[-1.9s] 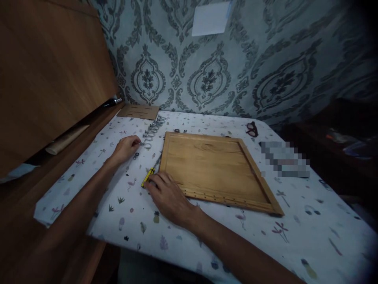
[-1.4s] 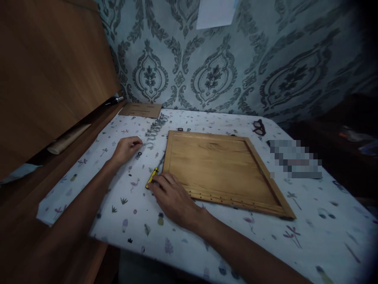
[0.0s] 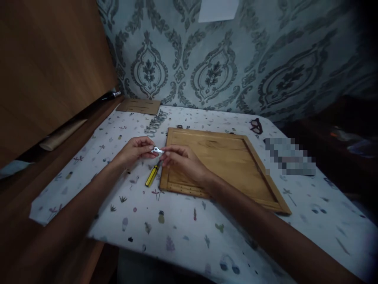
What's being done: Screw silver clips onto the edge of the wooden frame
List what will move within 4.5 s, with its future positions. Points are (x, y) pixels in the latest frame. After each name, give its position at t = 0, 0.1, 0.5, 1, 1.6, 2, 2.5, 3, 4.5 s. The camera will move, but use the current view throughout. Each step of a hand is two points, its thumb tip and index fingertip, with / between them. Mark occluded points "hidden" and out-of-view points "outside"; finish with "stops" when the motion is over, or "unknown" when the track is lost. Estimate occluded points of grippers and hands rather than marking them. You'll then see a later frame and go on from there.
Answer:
silver metal clip: (157, 151) (154, 147) (150, 139) (149, 140) (153, 144) (171, 173) (172, 190) stops
left hand: (157, 147)/(153, 147) (153, 143)/(149, 143) (147, 138)/(145, 140) (145, 138)/(142, 138) (149, 137)/(151, 138) (179, 166)/(175, 166) (175, 178)/(175, 180) (169, 199)/(177, 182) (170, 197)/(174, 183)
right hand: (164, 150)/(160, 152) (160, 142)/(156, 148) (149, 136)/(149, 137) (148, 139)/(150, 137) (155, 146)/(155, 148) (177, 180)/(177, 176) (170, 203)/(173, 208) (170, 198)/(172, 207) (171, 199)/(173, 207)

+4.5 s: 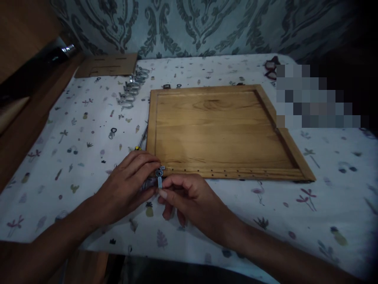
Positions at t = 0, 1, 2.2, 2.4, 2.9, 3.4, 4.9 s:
left hand: (157, 186)/(161, 167) (156, 189)/(164, 167) (161, 194)/(165, 167) (161, 195)/(166, 167) (161, 193)/(167, 167) (131, 152)/(136, 146) (162, 195)/(161, 167)
right hand: (157, 191)/(160, 201) (157, 190)/(162, 196) (175, 182)/(168, 184) (174, 183)/(164, 175) (173, 187)/(162, 179) (173, 185)/(162, 178) (171, 188)/(162, 177)

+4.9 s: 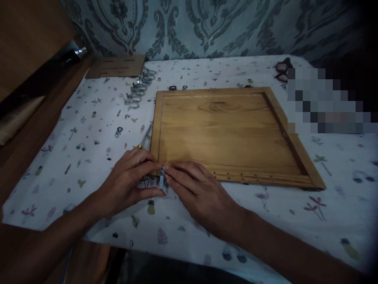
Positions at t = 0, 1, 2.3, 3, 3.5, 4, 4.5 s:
small screw: hidden hidden hidden hidden (133, 118) (162, 164) (163, 166)
left hand: (164, 194)/(164, 167) (164, 194)/(163, 168) (142, 156)/(146, 147) (128, 115)/(127, 115) (129, 114)/(130, 116) (160, 164)/(162, 164) (164, 166)/(164, 167)

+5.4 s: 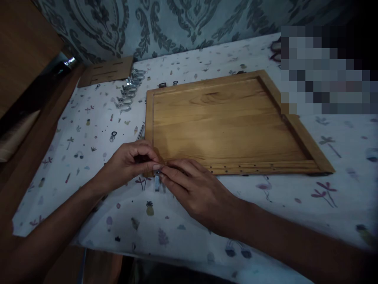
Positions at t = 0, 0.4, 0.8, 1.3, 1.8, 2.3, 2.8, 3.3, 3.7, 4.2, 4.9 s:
left hand: (163, 164)/(160, 166) (165, 165)/(159, 169) (162, 169)/(158, 169) (156, 166)/(158, 165) (157, 168)/(157, 167) (156, 166)/(160, 164) (158, 169)/(158, 167) (157, 172)/(159, 170) (157, 172)/(158, 170) (157, 174)/(161, 174) (156, 172)/(158, 174)

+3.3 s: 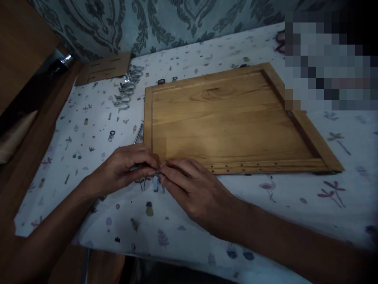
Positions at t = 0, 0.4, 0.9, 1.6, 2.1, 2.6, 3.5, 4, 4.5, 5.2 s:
left hand: (156, 172)/(158, 170) (156, 172)/(157, 170) (156, 174)/(160, 175) (155, 173)/(157, 174) (148, 167)/(154, 166) (152, 195)/(162, 166) (156, 193)/(159, 170) (156, 191)/(161, 168) (157, 189)/(161, 167) (137, 157)/(140, 151)

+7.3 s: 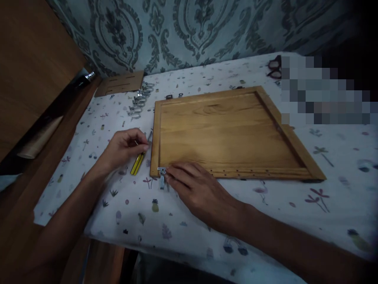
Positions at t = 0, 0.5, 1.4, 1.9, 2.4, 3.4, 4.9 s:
small screw: (149, 146) (163, 167) stops
left hand: (149, 146)/(144, 145) (162, 165)/(163, 166) (167, 170)/(165, 171) (163, 171)/(168, 170) (160, 170)/(168, 166) (160, 174)/(167, 167) (164, 192)/(165, 168)

